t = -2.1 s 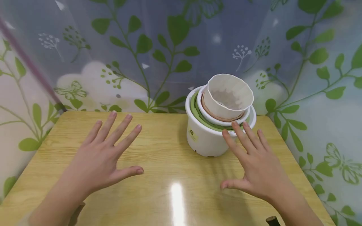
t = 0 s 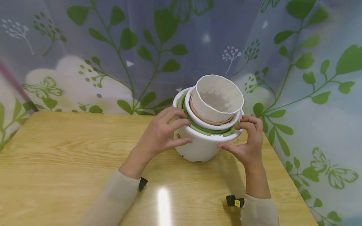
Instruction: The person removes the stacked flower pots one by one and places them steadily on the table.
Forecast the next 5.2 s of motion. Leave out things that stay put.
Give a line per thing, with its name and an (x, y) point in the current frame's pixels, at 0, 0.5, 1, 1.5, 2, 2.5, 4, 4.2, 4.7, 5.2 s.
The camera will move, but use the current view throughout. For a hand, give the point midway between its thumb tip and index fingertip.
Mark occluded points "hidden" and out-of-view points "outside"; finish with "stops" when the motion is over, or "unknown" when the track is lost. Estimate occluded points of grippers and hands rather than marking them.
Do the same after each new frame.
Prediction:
stack of white and green flower pots: (202, 134) (201, 135) (190, 141) (176, 148) (171, 150) (170, 151) (163, 156) (164, 157) (160, 164) (159, 169)
cream faceted flower pot: (217, 100) (215, 101) (201, 104) (185, 109) (179, 111) (178, 111) (170, 116) (170, 118) (166, 123) (166, 128)
peach faceted flower pot: (206, 121) (204, 123) (192, 129) (177, 135) (172, 138) (171, 139) (165, 147) (165, 149) (162, 156) (161, 163)
left hand: (190, 131) (184, 129) (170, 134) (155, 142) (150, 145) (150, 145) (139, 155) (140, 157) (136, 163) (134, 169)
right hand: (226, 135) (220, 138) (210, 144) (197, 149) (192, 151) (191, 151) (185, 159) (185, 160) (183, 167) (183, 174)

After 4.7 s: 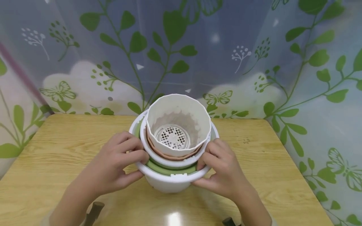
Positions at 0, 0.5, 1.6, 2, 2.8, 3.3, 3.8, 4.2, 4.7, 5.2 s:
stack of white and green flower pots: (173, 165) (173, 171) (174, 176) (175, 175) (176, 173) (178, 172) stops
cream faceted flower pot: (178, 125) (179, 130) (181, 135) (183, 133) (186, 132) (201, 125) (240, 106) (245, 108) (242, 118) (245, 122)
peach faceted flower pot: (174, 158) (174, 164) (174, 169) (175, 167) (174, 165) (182, 141) stops
left hand: (149, 164) (147, 170) (148, 176) (153, 172) stops
right hand: (195, 168) (196, 176) (204, 167) (200, 155) (200, 156) (219, 155) (253, 137) (246, 123) (240, 127) (243, 129)

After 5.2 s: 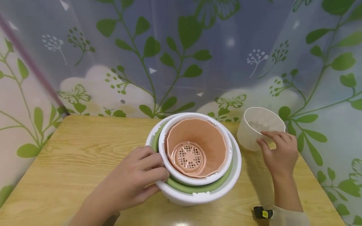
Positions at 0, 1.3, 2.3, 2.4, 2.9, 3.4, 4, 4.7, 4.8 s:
cream faceted flower pot: (260, 128) (269, 125) (275, 123) (275, 122) (275, 122) (275, 121) (275, 126) stops
right hand: (257, 135) (265, 132) (270, 126) (270, 126) (270, 126) (257, 122) (235, 130) (205, 159) (201, 163)

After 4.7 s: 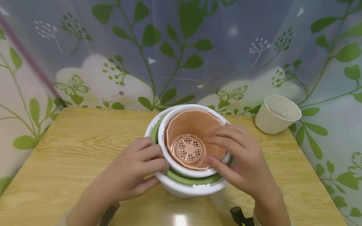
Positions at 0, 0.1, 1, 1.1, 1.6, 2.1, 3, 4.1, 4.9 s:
peach faceted flower pot: (195, 139) (194, 140) (196, 139) (196, 139) (196, 139) (198, 138) (201, 139) (200, 138) (205, 134)
right hand: (205, 149) (202, 153) (190, 168) (190, 169) (191, 170) (192, 167) (200, 166) (203, 163) (211, 156)

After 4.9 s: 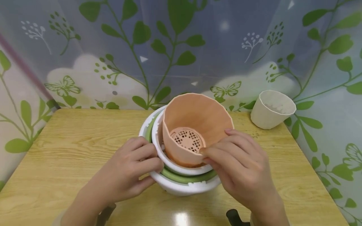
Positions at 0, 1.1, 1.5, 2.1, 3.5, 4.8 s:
stack of white and green flower pots: (185, 168) (186, 165) (185, 164) (186, 162) (188, 155) (188, 155)
peach faceted flower pot: (197, 130) (206, 124) (210, 121) (213, 117) (258, 91) (252, 93)
right hand: (202, 152) (216, 154) (220, 155) (224, 154) (263, 129) (251, 112)

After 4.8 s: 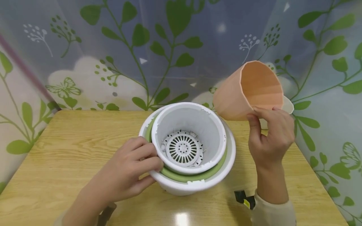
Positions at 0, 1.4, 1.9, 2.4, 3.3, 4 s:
peach faceted flower pot: (249, 92) (238, 113) (237, 115) (237, 115) (239, 113) (240, 111)
right hand: (248, 112) (235, 117) (234, 119) (233, 120) (233, 117) (233, 115)

